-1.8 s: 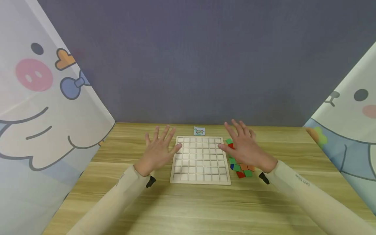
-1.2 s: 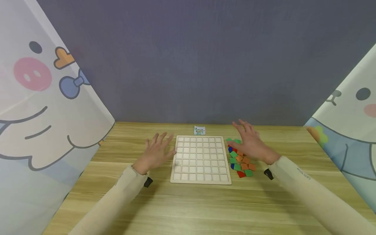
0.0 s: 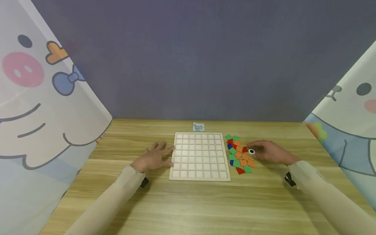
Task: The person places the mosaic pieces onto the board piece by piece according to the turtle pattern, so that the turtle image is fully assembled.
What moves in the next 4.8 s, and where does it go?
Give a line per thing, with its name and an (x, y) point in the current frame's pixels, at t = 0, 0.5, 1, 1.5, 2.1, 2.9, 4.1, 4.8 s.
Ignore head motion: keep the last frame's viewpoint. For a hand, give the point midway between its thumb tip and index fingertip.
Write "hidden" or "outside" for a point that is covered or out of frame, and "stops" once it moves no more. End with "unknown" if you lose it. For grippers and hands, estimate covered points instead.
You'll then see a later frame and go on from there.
white tile with black eye dot: (251, 151) (251, 151) (251, 151) (252, 151) (252, 151) (234, 143) (185, 140) (178, 141)
right hand: (252, 153) (254, 155) (253, 155) (253, 155) (253, 155) (235, 147) (184, 144) (176, 144)

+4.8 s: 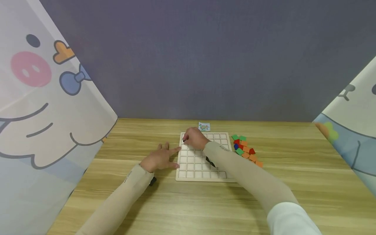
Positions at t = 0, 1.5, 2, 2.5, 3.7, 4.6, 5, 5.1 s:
green square tile: (243, 138) (243, 138) (243, 138) (243, 138) (245, 137) (225, 132) (211, 137) (209, 138)
right hand: (182, 144) (213, 140) (235, 141) (250, 143) (249, 140) (229, 136) (213, 141) (210, 142)

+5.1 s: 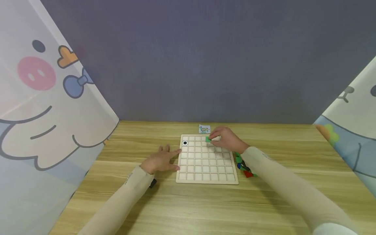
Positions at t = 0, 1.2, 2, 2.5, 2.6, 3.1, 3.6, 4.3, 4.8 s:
green square tile: (209, 140) (184, 149) stops
right hand: (210, 143) (184, 153) (185, 153) (206, 144) (209, 145) (230, 138) (245, 145) (255, 157) (257, 154)

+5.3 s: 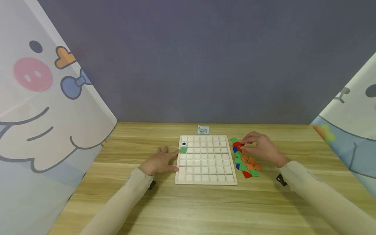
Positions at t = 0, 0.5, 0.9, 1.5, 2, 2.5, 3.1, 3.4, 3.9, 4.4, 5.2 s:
red quarter-circle tile: (240, 144) (206, 145) (192, 145) stops
green square tile: (234, 140) (234, 140) (234, 140) (234, 140) (234, 140) (234, 140) (234, 140) (234, 140) (240, 137) (248, 137) (249, 138)
right hand: (243, 149) (205, 150) (190, 150) (188, 148) (193, 143) (219, 136) (240, 144) (240, 145) (244, 140) (252, 142) (253, 142)

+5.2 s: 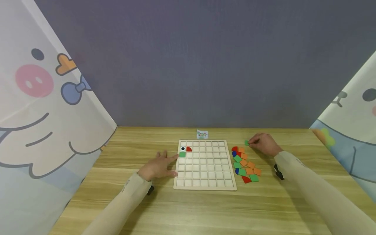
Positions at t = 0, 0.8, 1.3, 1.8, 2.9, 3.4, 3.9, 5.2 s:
green square tile: (247, 142) (231, 141) (206, 154) (190, 155) stops
right hand: (252, 146) (233, 144) (206, 158) (189, 158) (200, 155) (222, 150) (242, 156) (239, 163)

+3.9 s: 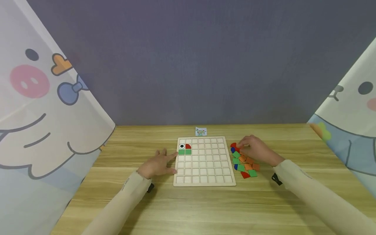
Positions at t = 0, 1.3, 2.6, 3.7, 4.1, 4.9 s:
green square tile: (236, 155) (236, 155) (208, 155) (188, 158) stops
right hand: (241, 152) (238, 159) (210, 160) (188, 163) (190, 162) (232, 155)

